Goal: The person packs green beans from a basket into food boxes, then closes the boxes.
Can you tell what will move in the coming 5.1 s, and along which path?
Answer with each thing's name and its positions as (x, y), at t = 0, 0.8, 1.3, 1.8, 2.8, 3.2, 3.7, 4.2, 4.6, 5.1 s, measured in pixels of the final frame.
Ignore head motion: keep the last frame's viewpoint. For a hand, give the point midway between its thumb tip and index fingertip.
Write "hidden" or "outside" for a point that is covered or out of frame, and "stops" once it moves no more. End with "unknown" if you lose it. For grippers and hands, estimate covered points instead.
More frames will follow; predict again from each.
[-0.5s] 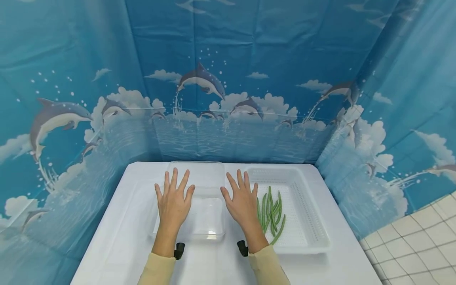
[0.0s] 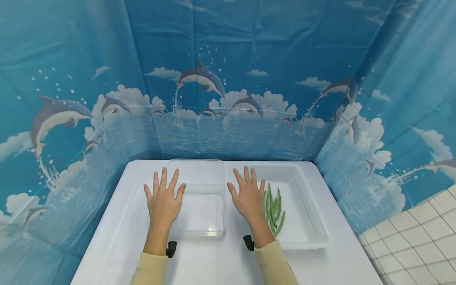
green bean: (279, 207) (279, 207) (279, 207) (279, 207) (279, 207) (278, 205) (276, 204) (272, 194) (258, 178) (227, 180)
left hand: (189, 177) (166, 185) (158, 196) (160, 199) stops
right hand: (237, 177) (256, 174) (275, 171) (290, 177) (291, 200) (288, 198) (287, 196) (281, 187) (267, 171) (233, 172)

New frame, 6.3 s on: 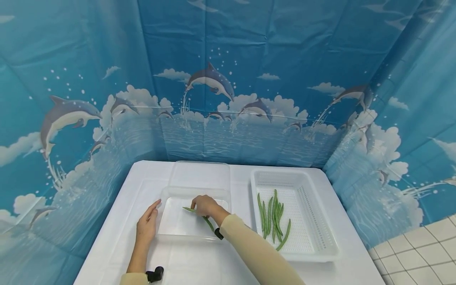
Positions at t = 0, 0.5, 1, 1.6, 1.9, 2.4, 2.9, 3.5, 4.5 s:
green bean: (286, 236) (286, 236) (286, 236) (286, 236) (286, 236) (286, 236) (286, 236) (286, 235) (270, 203)
right hand: (203, 211) (205, 211) (205, 198) (250, 177) (271, 179) (293, 197) (298, 218) (296, 219) (276, 185)

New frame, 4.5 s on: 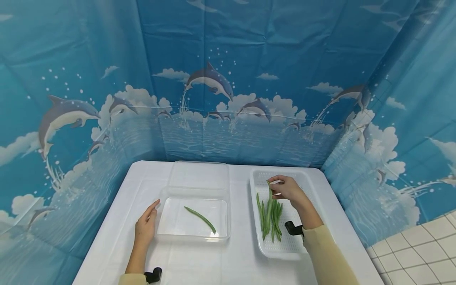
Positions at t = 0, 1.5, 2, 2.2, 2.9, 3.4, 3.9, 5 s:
green bean: (270, 203) (202, 217) stops
right hand: (275, 184) (198, 201) (195, 207) (196, 207) (204, 191) (232, 178) (261, 177) (291, 210)

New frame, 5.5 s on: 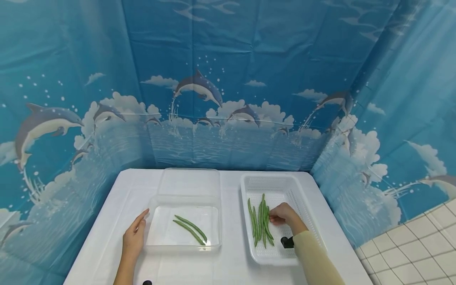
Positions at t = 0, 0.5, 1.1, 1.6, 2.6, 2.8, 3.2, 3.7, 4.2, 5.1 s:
green bean: (268, 222) (265, 222) (261, 221) (261, 220) (242, 201) (229, 201) (205, 206) (194, 221) (194, 226) (193, 226)
straight green bean: hidden hidden hidden (259, 218) (240, 196) (253, 207) (275, 226) stops
right hand: (276, 216) (270, 213) (264, 213) (263, 211) (244, 185) (231, 186) (208, 192) (191, 210) (191, 219) (199, 202)

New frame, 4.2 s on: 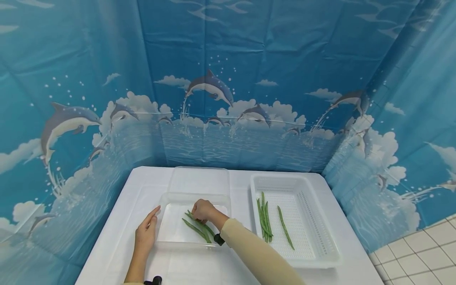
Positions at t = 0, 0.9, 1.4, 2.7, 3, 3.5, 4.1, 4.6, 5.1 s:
straight green bean: (285, 228) (285, 228) (285, 228) (285, 228) (285, 227) (282, 228) (277, 222) (267, 205) (239, 202)
right hand: (201, 218) (209, 200) (243, 187) (291, 214) (290, 218) (285, 219) (281, 211) (272, 196) (244, 190)

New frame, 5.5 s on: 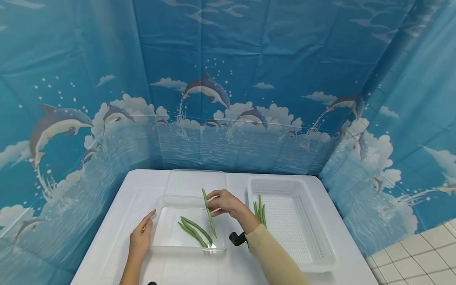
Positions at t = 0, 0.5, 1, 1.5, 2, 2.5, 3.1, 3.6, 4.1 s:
straight green bean: (209, 214) (194, 225) (195, 231) stops
right hand: (213, 202) (196, 216) (196, 226) (197, 226) (201, 211) (225, 191) (265, 197) (278, 207) (274, 216)

